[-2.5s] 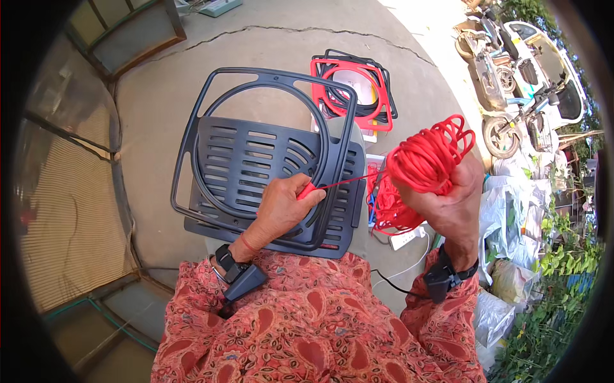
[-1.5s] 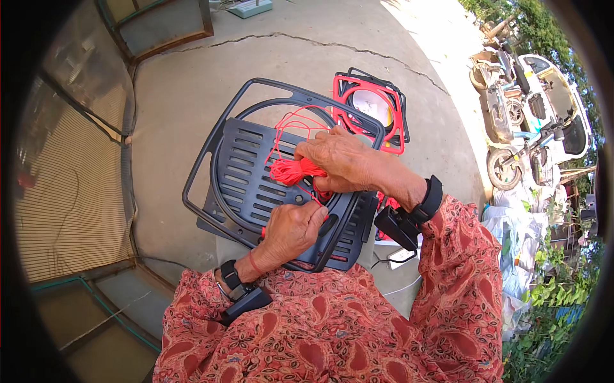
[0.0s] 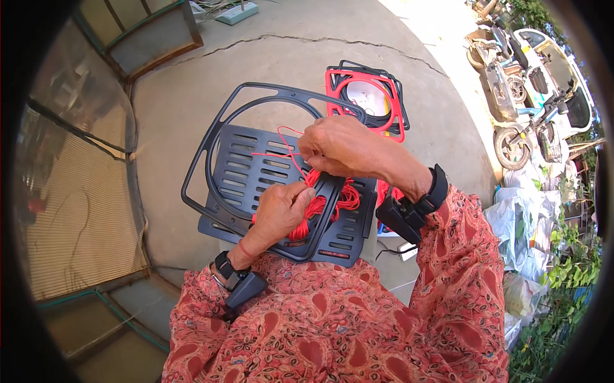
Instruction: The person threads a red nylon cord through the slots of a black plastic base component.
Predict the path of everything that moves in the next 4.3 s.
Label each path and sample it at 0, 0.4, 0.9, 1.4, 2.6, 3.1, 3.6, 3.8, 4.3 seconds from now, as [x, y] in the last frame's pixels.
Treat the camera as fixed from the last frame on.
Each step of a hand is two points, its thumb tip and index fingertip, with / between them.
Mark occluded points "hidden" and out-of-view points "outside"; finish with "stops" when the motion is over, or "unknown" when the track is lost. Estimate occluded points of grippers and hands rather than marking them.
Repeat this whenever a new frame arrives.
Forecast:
red nylon cord bundle: [315, 203] [335, 198] [286, 215] [288, 196] [455, 243] [337, 216] [363, 229] [373, 218] [304, 85]
black plastic frame with ring: [272, 168] [264, 160] [266, 154] [263, 160] [269, 156] [258, 160] [269, 159] stops
left hand: [312, 190]/[305, 197] [299, 188]/[295, 201] [297, 183]/[291, 194] [296, 176]/[298, 175] [311, 181]/[304, 198] [295, 184]/[292, 202] [314, 202]/[308, 192] [313, 204]/[306, 194] [317, 202]/[306, 206]
right hand: [317, 159]/[313, 150] [290, 229]/[288, 226] [294, 215]/[293, 211] [305, 185]/[299, 160] [452, 233]/[452, 229] [325, 218]/[325, 210] [346, 246]/[358, 238] [348, 238]/[362, 231] [284, 101]/[289, 96]

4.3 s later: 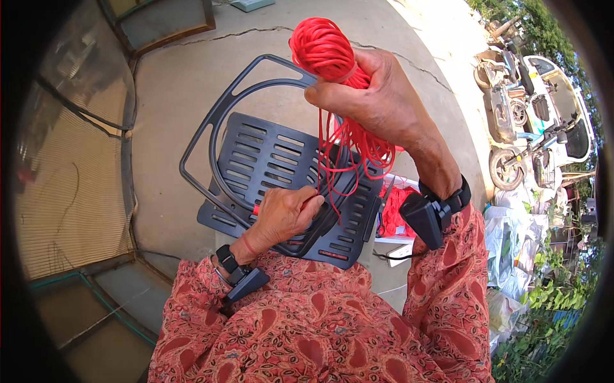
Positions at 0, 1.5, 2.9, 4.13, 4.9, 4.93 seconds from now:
red nylon cord bundle: [341, 81] [307, 209] [302, 191] [360, 217] [357, 225] [357, 223]
left hand: [322, 201]/[309, 204] [315, 200]/[310, 204] [314, 190]/[309, 179] [313, 180]/[303, 198] [320, 201]/[315, 200] [321, 202]/[316, 202]
right hand: [318, 95]/[322, 91] [316, 181]/[298, 171] [311, 183]/[309, 168] [348, 218]/[350, 199] [339, 235]/[340, 217] [339, 235]/[340, 217]

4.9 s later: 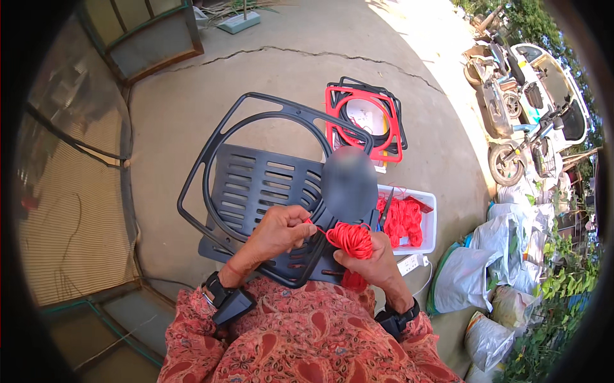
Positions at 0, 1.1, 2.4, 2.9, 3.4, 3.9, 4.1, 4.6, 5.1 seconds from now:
red nylon cord bundle: [352, 247] [262, 151] [305, 215] [307, 229] [306, 221] [304, 230] [308, 228] [311, 240] [305, 204]
black plastic frame with ring: [271, 182] [273, 180] [279, 176] [272, 175] [265, 177] [259, 182] [256, 181] [259, 197] [263, 193]
left hand: [315, 229]/[310, 229] [310, 237]/[304, 234] [322, 248]/[311, 243] [315, 222]/[305, 219] [302, 207]/[296, 212] [302, 215]/[299, 214] [297, 216]/[296, 216] [301, 224]/[295, 233] [310, 208]/[317, 218]
right hand: [334, 261]/[335, 243] [262, 163]/[267, 134] [309, 226]/[296, 223] [305, 196]/[302, 185] [308, 248]/[304, 241] [300, 250]/[303, 245] [298, 248]/[302, 242] [298, 265]/[300, 257] [342, 185]/[324, 183]

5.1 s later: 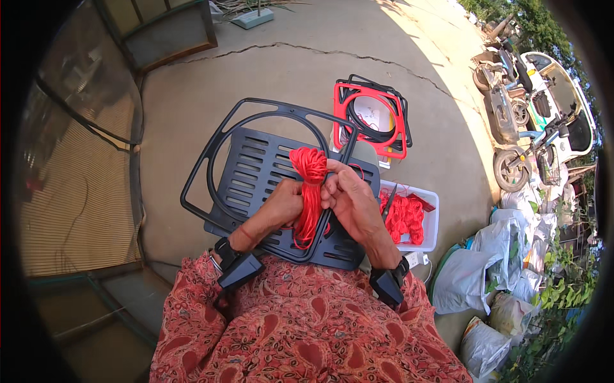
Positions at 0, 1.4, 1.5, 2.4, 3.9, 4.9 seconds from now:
red nylon cord bundle: [309, 187] [376, 222] [368, 212] [359, 227] [381, 180] [370, 192]
black plastic frame with ring: [270, 175] [269, 180] [270, 181] [267, 185] [288, 190] [286, 196]
left hand: [314, 192]/[319, 202] [318, 204]/[315, 215] [319, 209]/[318, 218] [311, 201]/[314, 212] [348, 206]/[351, 216] [343, 229]/[344, 240]
right hand: [345, 168]/[328, 167] [368, 221]/[366, 211] [361, 202]/[361, 195] [346, 228]/[347, 227] [370, 174]/[367, 168] [358, 189]/[358, 181]

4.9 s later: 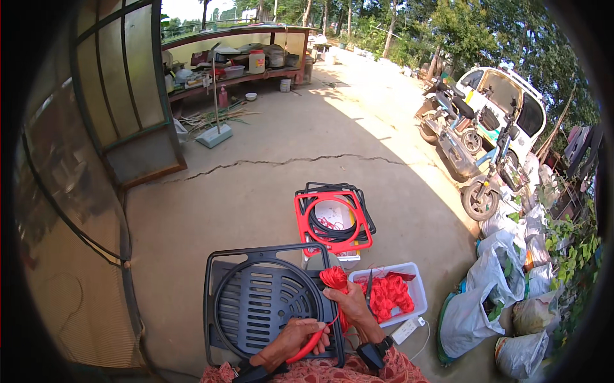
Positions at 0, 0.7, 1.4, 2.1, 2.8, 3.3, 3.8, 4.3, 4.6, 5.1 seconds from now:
red nylon cord bundle: [338, 290] [350, 320] [347, 338] [359, 327] [339, 298] [342, 302] [342, 303] [343, 305] [350, 332] [356, 331]
right hand: [327, 291]/[326, 284] [340, 322]/[339, 316] [340, 350]/[335, 339] [349, 334]/[348, 329] [326, 299]/[326, 294] [329, 302]/[330, 297] [330, 305]/[330, 299] [332, 306]/[332, 300] [340, 337]/[337, 330] [345, 339]/[347, 335]

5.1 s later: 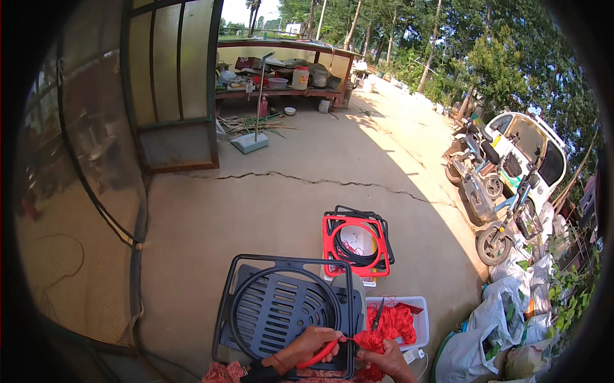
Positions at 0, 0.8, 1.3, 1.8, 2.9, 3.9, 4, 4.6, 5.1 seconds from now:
red nylon cord bundle: [369, 348] [359, 337] [348, 337] [340, 338] [336, 282] [336, 264] [335, 265] [307, 247] [313, 245]
black plastic frame with ring: [285, 314] [276, 304] [291, 293] [288, 296] [288, 296] [287, 301] stops
left hand: [339, 333]/[343, 341] [332, 336]/[322, 345] [321, 337]/[316, 343] [321, 345]/[315, 347] [321, 336]/[313, 341] [315, 327]/[307, 340] stops
right hand: [359, 354]/[360, 351] [347, 346]/[347, 336] [336, 344]/[335, 339] [330, 345]/[331, 344] [332, 293]/[327, 274] [331, 271]/[327, 264] [330, 272]/[326, 264] [298, 253]/[298, 249] [303, 248]/[306, 248]

